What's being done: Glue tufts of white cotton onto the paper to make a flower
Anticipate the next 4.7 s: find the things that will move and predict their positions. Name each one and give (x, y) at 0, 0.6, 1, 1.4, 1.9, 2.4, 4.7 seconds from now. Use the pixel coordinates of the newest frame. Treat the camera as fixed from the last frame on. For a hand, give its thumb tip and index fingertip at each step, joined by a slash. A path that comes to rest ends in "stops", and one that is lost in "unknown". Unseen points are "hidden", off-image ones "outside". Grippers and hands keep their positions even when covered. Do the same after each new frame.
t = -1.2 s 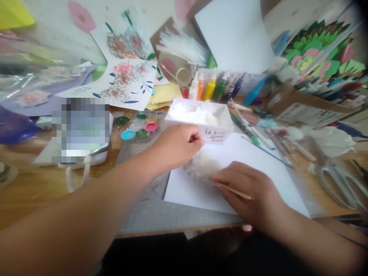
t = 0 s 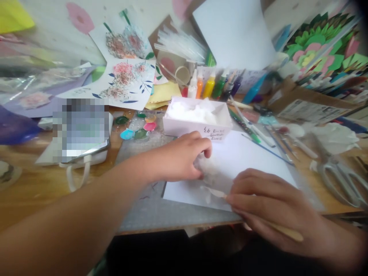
wooden sculpting tool: (256, 215) (236, 218) (236, 205) (226, 180) (221, 169) (228, 170) (360, 207)
left hand: (202, 173)/(207, 160) (198, 169)/(209, 157) (197, 170)/(208, 158) (195, 169)/(207, 158) (202, 168)/(207, 155) (199, 165)/(206, 156) (199, 185)/(208, 169)
right hand: (245, 215)/(229, 208) (233, 216)/(220, 206) (226, 198)/(215, 192) (217, 180)/(210, 177) (214, 172)/(208, 174) (219, 174)/(213, 174) (324, 208)/(323, 200)

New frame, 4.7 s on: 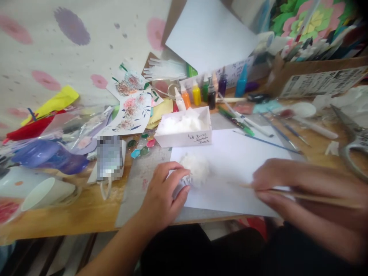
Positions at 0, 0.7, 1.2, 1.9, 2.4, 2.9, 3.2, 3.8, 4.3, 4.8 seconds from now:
wooden sculpting tool: (290, 195) (213, 196) (214, 189) (210, 188) (269, 175) (327, 192) (336, 212) (219, 182) (222, 172) (218, 178)
left hand: (183, 187)/(189, 173) (183, 190)/(193, 182) (185, 192)/(194, 178) (184, 190)/(194, 185) (188, 194)/(190, 171) (197, 196)/(199, 181) (192, 192)/(200, 174) (191, 193)/(197, 184) (190, 192)/(196, 182) (190, 192)/(196, 178)
right hand: (266, 198)/(256, 191) (213, 200)/(200, 193) (211, 192)/(198, 185) (209, 189)/(200, 190) (253, 176)/(247, 173) (305, 193)/(293, 186) (315, 211)/(297, 203) (217, 182)/(210, 183) (215, 172)/(212, 175) (213, 180)/(208, 182)

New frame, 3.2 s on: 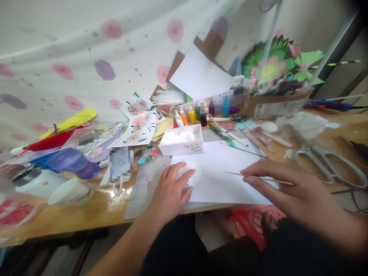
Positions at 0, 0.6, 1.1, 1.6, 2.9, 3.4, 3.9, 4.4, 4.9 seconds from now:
wooden sculpting tool: (259, 178) (206, 175) (208, 169) (206, 173) (219, 151) hidden hidden hidden hidden
white cotton tuft: hidden hidden hidden hidden hidden (183, 137) (187, 133) (189, 131) (189, 136)
left hand: (187, 185)/(193, 172) (186, 187)/(191, 181) (186, 187)/(190, 179) (186, 186)/(190, 176) (183, 188)/(191, 176) (180, 186)/(188, 178) (180, 184)/(188, 179) stops
right hand: (250, 180)/(243, 177) (204, 176)/(199, 177) (203, 169)/(202, 171) (202, 175)/(198, 176) (220, 150)/(210, 152) (191, 135)/(189, 139) (190, 127)/(192, 130) (194, 127)/(191, 125) (194, 130)/(192, 130)

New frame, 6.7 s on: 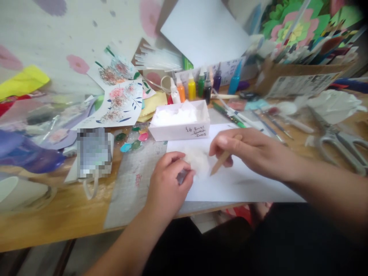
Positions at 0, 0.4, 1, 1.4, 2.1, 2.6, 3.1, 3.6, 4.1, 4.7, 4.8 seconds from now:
wooden sculpting tool: (225, 155) (218, 162) (212, 163) (208, 166) (240, 135) (217, 162) (241, 149) (276, 129) (306, 131) (241, 188) (269, 230)
left hand: (190, 171)/(190, 173) (187, 170)/(188, 172) (187, 170)/(189, 172) (185, 171)/(189, 171) (185, 174)/(189, 167) (191, 183)/(193, 169) (187, 183)/(190, 165) (200, 197)/(200, 169) (200, 180)/(204, 164) (172, 178)/(176, 164) (176, 188)/(180, 171)
right hand: (216, 139)/(215, 159) (210, 165)/(209, 169) (207, 167)/(205, 169) (203, 169)/(203, 170) (227, 129)/(229, 144) (213, 166)/(209, 171) (202, 164)/(199, 170) (269, 124)/(265, 134) (297, 124)/(287, 136) (250, 209)/(233, 206) (268, 245)/(267, 255)

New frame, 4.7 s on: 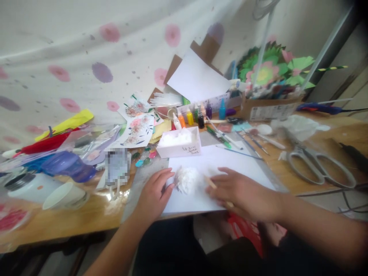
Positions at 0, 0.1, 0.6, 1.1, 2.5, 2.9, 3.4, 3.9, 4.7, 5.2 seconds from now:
white paper sheet with cotton flower: (213, 175) (213, 175) (213, 175) (213, 175) (205, 206) (192, 206) (173, 176) (206, 167) (216, 170) (218, 173)
wooden sculpting tool: (217, 190) (229, 216) (211, 183) (214, 171) (228, 224) (235, 169) hidden hidden hidden hidden
left hand: (171, 184)/(174, 174) (173, 191)/(177, 179) (183, 199)/(179, 175) (178, 204)/(173, 184) (157, 199)/(159, 166) (143, 190)/(149, 154) (145, 154)/(143, 145) unknown
right hand: (222, 205)/(212, 204) (226, 224)/(228, 234) (216, 200)/(210, 198) (219, 195)/(209, 185) (244, 269)/(221, 245) (238, 201)/(223, 168) (238, 172)/(230, 152) (228, 159)/(227, 157) (238, 156)/(237, 153) unknown

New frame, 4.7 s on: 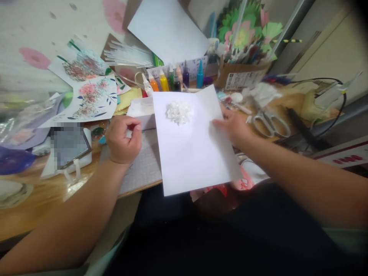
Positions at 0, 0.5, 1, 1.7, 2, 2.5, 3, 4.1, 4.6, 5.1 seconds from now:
left hand: (137, 127)/(140, 125) (135, 132)/(139, 128) (138, 133)/(143, 130) (142, 130)/(141, 124) (144, 130)/(143, 125) (145, 130)/(144, 124) (142, 129)/(140, 123) (139, 129)/(141, 126) (136, 131)/(140, 129) (142, 130)/(142, 125)

